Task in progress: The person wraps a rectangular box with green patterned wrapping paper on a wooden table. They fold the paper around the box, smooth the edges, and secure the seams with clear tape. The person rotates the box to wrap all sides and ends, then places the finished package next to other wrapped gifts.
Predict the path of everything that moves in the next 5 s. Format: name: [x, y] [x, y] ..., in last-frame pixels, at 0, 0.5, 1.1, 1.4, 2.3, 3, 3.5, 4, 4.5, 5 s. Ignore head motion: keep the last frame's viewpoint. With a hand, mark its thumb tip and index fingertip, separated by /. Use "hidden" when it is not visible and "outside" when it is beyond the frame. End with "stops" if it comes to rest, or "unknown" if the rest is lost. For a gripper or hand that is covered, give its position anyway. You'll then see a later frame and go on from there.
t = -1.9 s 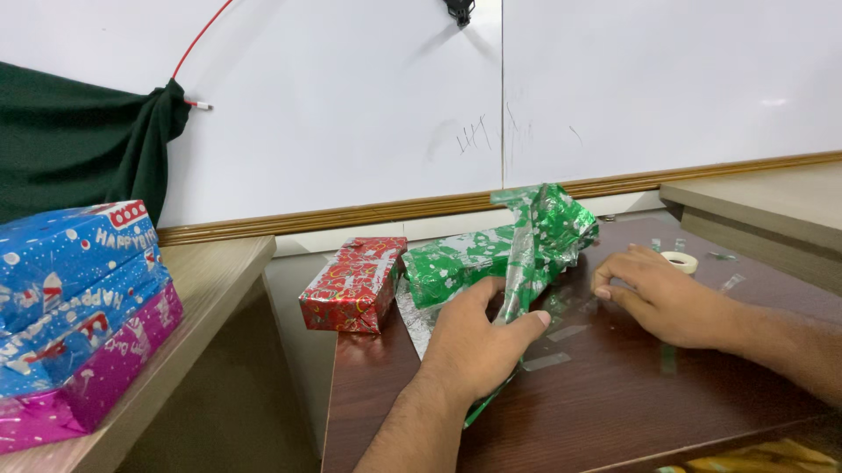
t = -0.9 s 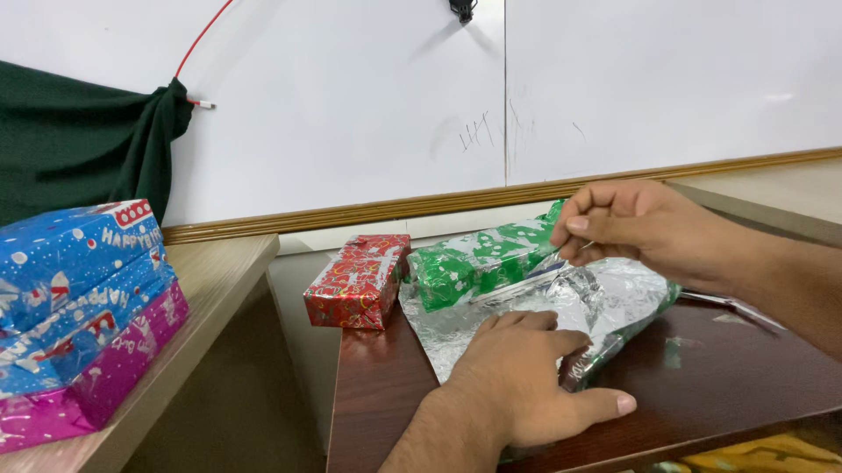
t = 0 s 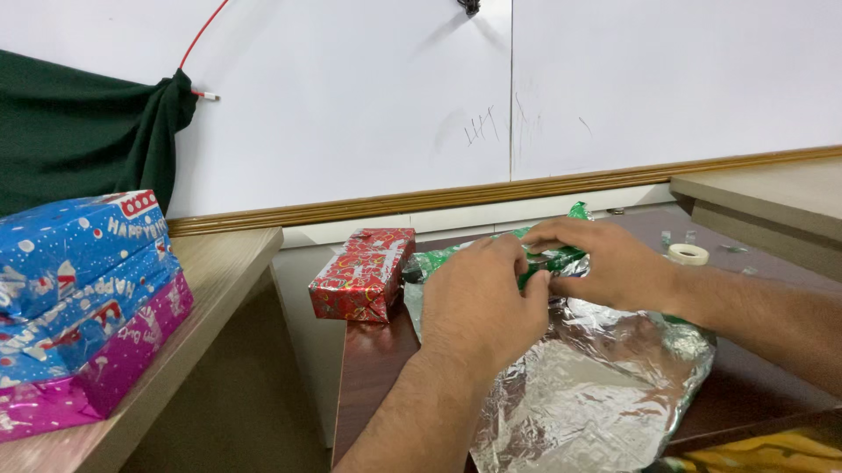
green patterned foil wrapping paper: [559, 322] [541, 316] [535, 339] [534, 334] [535, 316] [531, 329] [532, 332] [532, 332] [531, 332] [535, 320]
left hand: [547, 284]/[514, 275] [502, 295]/[478, 270] [497, 294]/[478, 271] [498, 295]/[479, 270] [494, 294]/[478, 269] [493, 296]/[479, 271] [502, 305]/[476, 272] [502, 303]/[480, 262] stops
right hand: [545, 288]/[526, 238] [539, 286]/[528, 235] [523, 318]/[516, 308] [526, 306]/[521, 301] [538, 287]/[534, 278] [521, 306]/[511, 290] [535, 307]/[512, 290] [535, 310]/[514, 290] [533, 309]/[513, 287] [536, 286]/[529, 271]

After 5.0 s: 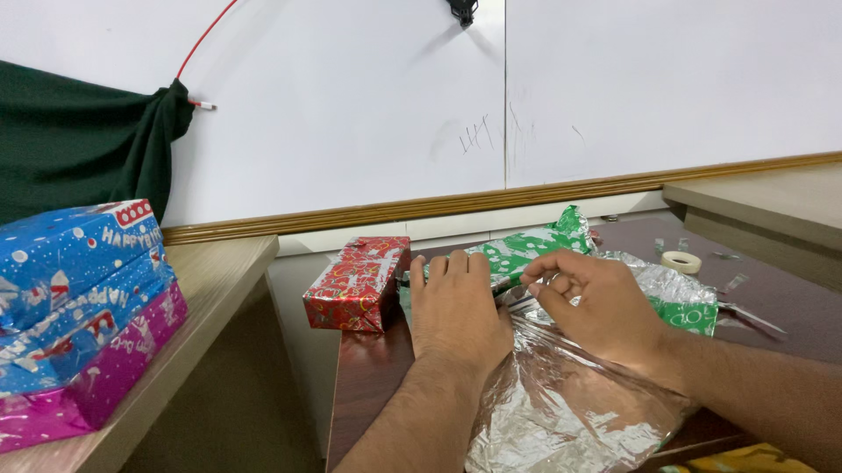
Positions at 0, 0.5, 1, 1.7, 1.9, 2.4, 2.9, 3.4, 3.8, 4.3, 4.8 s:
green patterned foil wrapping paper: [533, 326] [541, 322] [542, 322] [545, 321] [547, 320] [546, 321] [543, 320] [540, 322] [538, 323] [533, 327] [513, 324]
long white and blue box: [510, 292] [528, 292] [529, 292] [534, 293] [534, 290] [536, 290] [527, 293] [527, 291] [529, 293] [523, 289] [532, 246]
left hand: [495, 312]/[477, 270] [512, 306]/[477, 259] [519, 271]/[480, 265] [526, 290]/[477, 263] [514, 300]/[478, 264] [523, 306]/[477, 263] [506, 304]/[475, 264] [507, 307]/[475, 258] [515, 307]/[464, 240] [505, 315]/[469, 253] [515, 265]/[465, 254]
right hand: [534, 292]/[527, 277] [541, 280]/[548, 248] [547, 287]/[553, 259] [545, 286]/[550, 261] [546, 285]/[550, 260] [546, 288]/[550, 263] [543, 289]/[547, 264] [544, 286]/[546, 262] [552, 281]/[558, 267] [550, 298]/[544, 291] [533, 325]/[534, 327]

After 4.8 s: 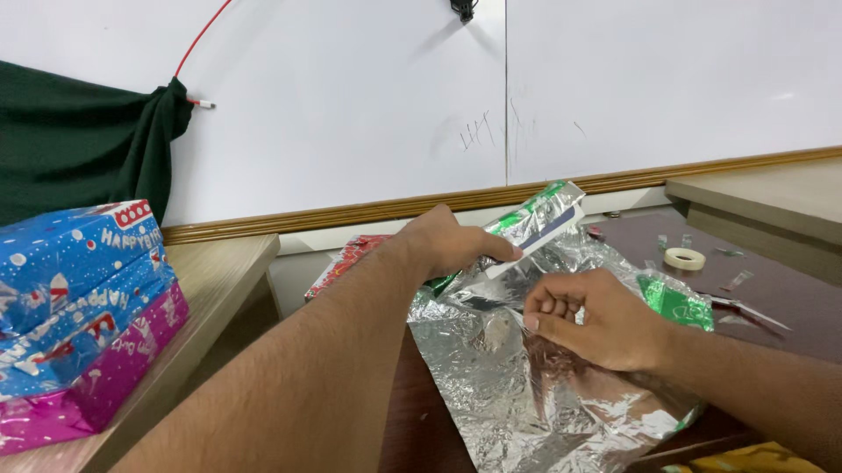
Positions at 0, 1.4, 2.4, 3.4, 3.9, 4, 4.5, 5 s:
green patterned foil wrapping paper: [510, 322] [525, 336] [565, 318] [541, 283] [543, 283] [550, 270] [534, 242] [525, 243]
long white and blue box: [529, 243] [538, 268] [558, 288] [545, 291] hidden hidden hidden hidden
left hand: [512, 263]/[462, 252] [526, 275]/[465, 221] [551, 327]/[535, 296] [513, 346]/[513, 315] [493, 215]/[496, 265] [438, 190]/[474, 249] [480, 295]/[459, 255] [433, 274]/[416, 275]
right hand: [530, 323]/[531, 325] [525, 322]/[519, 302] [605, 237]/[598, 227] [618, 252]/[609, 228] [642, 273]/[654, 277] [638, 250]/[655, 262] [632, 206]/[629, 197] [611, 244]/[627, 233]

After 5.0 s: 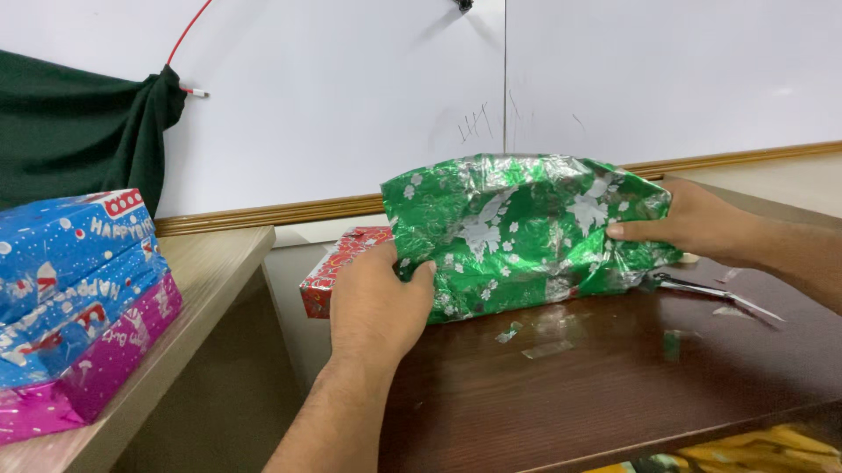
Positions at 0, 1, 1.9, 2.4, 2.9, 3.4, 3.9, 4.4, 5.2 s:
green patterned foil wrapping paper: [524, 236] [528, 244] [530, 290] [544, 271] [532, 267] [514, 263] [534, 273] [524, 274] [518, 273]
left hand: [431, 267]/[413, 269] [545, 299]/[495, 176] [468, 259]/[454, 261] [532, 271]/[548, 276] [597, 328]/[579, 330] [619, 328]/[594, 318] [490, 279]/[501, 265] [488, 284]/[487, 282] [472, 287]/[480, 272]
right hand: [611, 239]/[626, 227] [584, 234]/[586, 237] [576, 241]/[585, 258] [561, 329]/[544, 256] [566, 285]/[541, 263] [568, 277]/[541, 254] [567, 283]/[535, 263] [556, 295]/[533, 259] [584, 282]/[552, 260]

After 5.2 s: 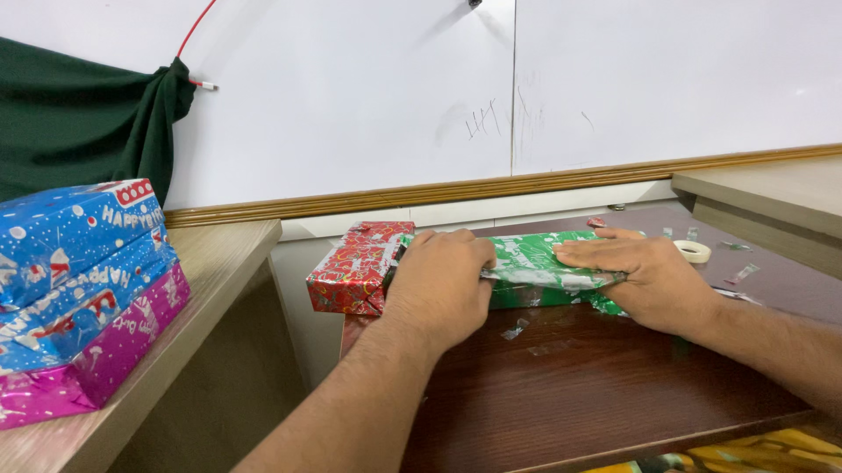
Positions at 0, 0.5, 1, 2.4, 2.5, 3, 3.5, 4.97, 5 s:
left hand: [478, 282]/[486, 267] [425, 287]/[437, 275] [516, 253]/[486, 190] [509, 297]/[505, 288] [510, 296]/[510, 278] [509, 289]/[483, 268] [459, 297]/[454, 264] [499, 303]/[505, 296] [499, 303]/[505, 294]
right hand: [589, 279]/[558, 256] [589, 283]/[555, 256] [566, 280]/[565, 272] [582, 294]/[557, 261] [585, 293]/[557, 255] [583, 292]/[560, 258] [590, 289]/[569, 258] [613, 292]/[569, 263] [613, 292]/[570, 263]

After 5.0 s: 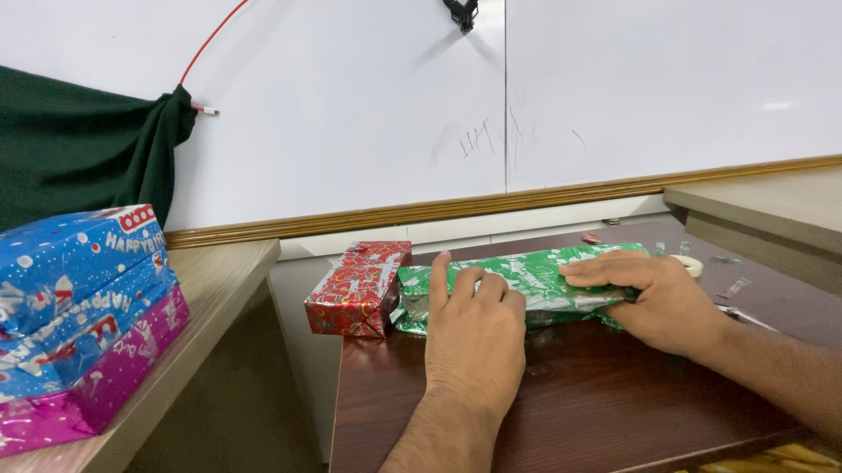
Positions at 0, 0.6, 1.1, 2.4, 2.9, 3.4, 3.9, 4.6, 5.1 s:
left hand: [501, 320]/[506, 310] [481, 319]/[489, 307] [478, 326]/[471, 312] [505, 307]/[518, 287] [493, 304]/[510, 291] [487, 304]/[511, 285] [489, 304]/[510, 286] [492, 305]/[506, 295] [486, 306]/[494, 306]
right hand: [613, 307]/[569, 278] [601, 302]/[572, 277] [606, 298]/[570, 271] [593, 304]/[572, 272] [598, 301]/[572, 273] [603, 305]/[571, 269] [617, 298]/[594, 274] [612, 299]/[599, 281] [612, 297]/[603, 280]

